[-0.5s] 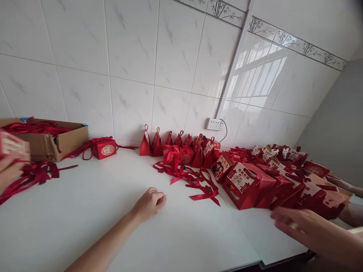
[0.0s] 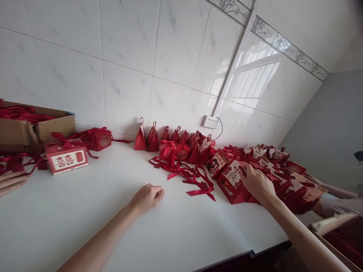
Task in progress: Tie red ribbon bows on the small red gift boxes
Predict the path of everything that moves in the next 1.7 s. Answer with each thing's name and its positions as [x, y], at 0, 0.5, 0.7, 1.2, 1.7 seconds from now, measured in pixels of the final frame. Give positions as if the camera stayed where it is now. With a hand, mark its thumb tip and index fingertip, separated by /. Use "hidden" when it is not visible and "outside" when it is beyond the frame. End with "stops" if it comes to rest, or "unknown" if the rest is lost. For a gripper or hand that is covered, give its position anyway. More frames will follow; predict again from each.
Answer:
red gift box with wedding couple print: [235, 182] [214, 174] [174, 174] [164, 187] [175, 195]
left hand: [163, 191]/[157, 202] [166, 189]/[169, 184] [152, 177]/[151, 166] [156, 176]/[155, 175] [168, 189]/[162, 192]
right hand: [242, 173]/[244, 170] [224, 158]/[226, 151] [185, 164]/[187, 155] [177, 177]/[181, 164] [186, 172]/[187, 175]

